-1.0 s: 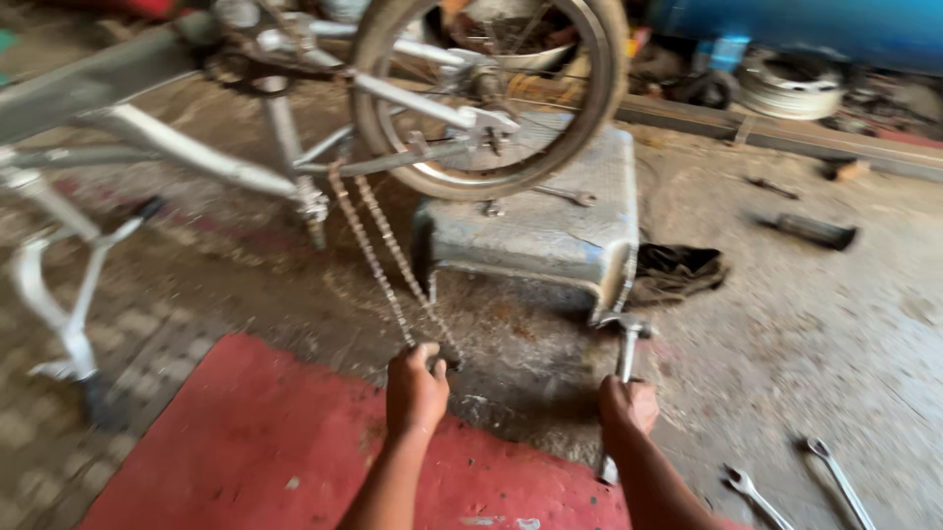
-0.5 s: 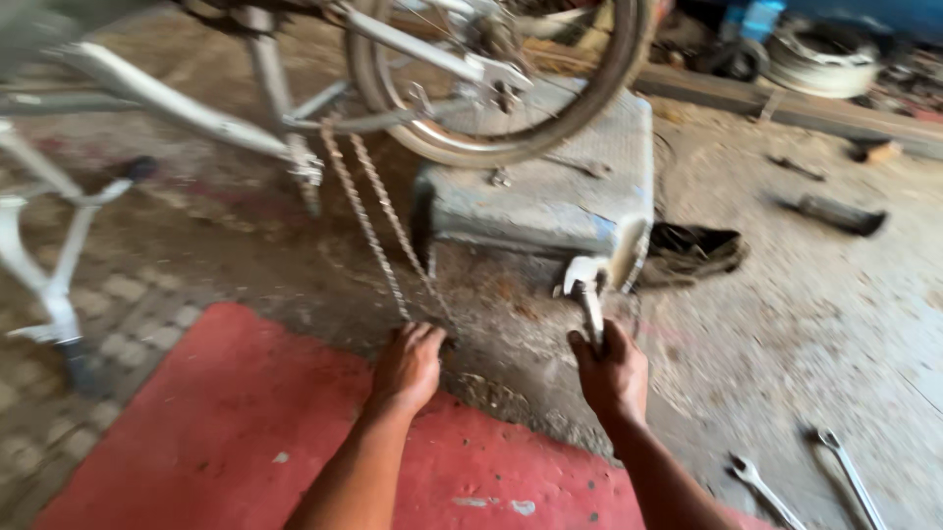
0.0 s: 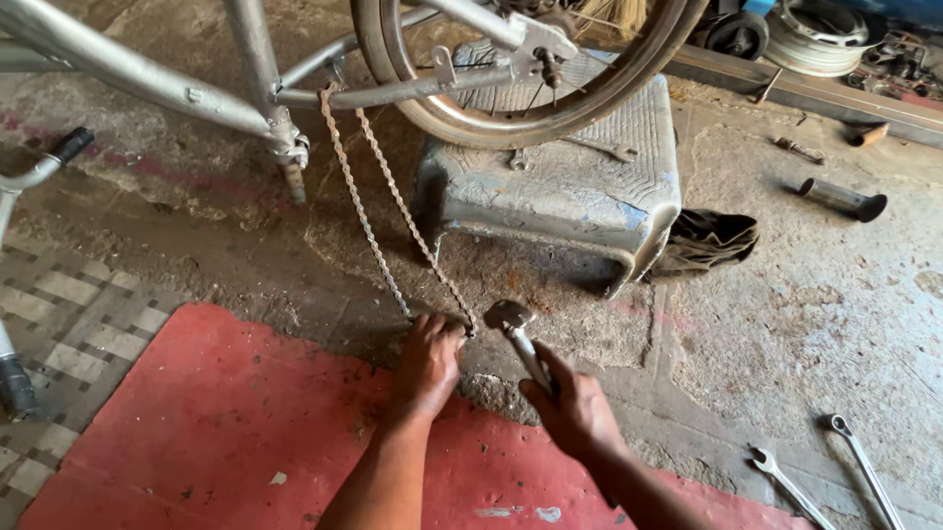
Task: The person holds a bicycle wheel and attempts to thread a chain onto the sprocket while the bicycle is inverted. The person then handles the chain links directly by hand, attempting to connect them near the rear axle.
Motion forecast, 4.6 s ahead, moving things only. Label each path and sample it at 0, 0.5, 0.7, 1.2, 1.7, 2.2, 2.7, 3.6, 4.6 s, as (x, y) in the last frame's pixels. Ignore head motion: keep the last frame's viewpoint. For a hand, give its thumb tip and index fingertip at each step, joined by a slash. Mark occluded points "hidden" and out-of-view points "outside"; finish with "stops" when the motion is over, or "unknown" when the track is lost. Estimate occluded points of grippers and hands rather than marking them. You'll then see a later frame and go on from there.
metal claw hammer: (542, 380) (523, 390) (522, 389) (521, 384) (512, 378) (571, 364) (592, 387) stops
rusty bicycle chain: (368, 233) (371, 238) (368, 236) (365, 235) (362, 236) (361, 242) (248, 311) (236, 291) (352, 229)
left hand: (449, 330)/(455, 326) (457, 333)/(458, 334) (457, 335)/(456, 337) (453, 334)/(454, 340) (451, 335)/(455, 339) (462, 356)/(463, 350) (381, 452)/(392, 406) (402, 430)/(415, 402) (455, 359)/(445, 331)
right hand: (527, 383)/(538, 343) (508, 394)/(521, 337) (511, 395)/(526, 340) (513, 395)/(521, 338) (504, 387)/(508, 328) (551, 366)/(554, 337) (477, 483)/(448, 431) (461, 447)/(436, 416) (537, 301)/(548, 277)

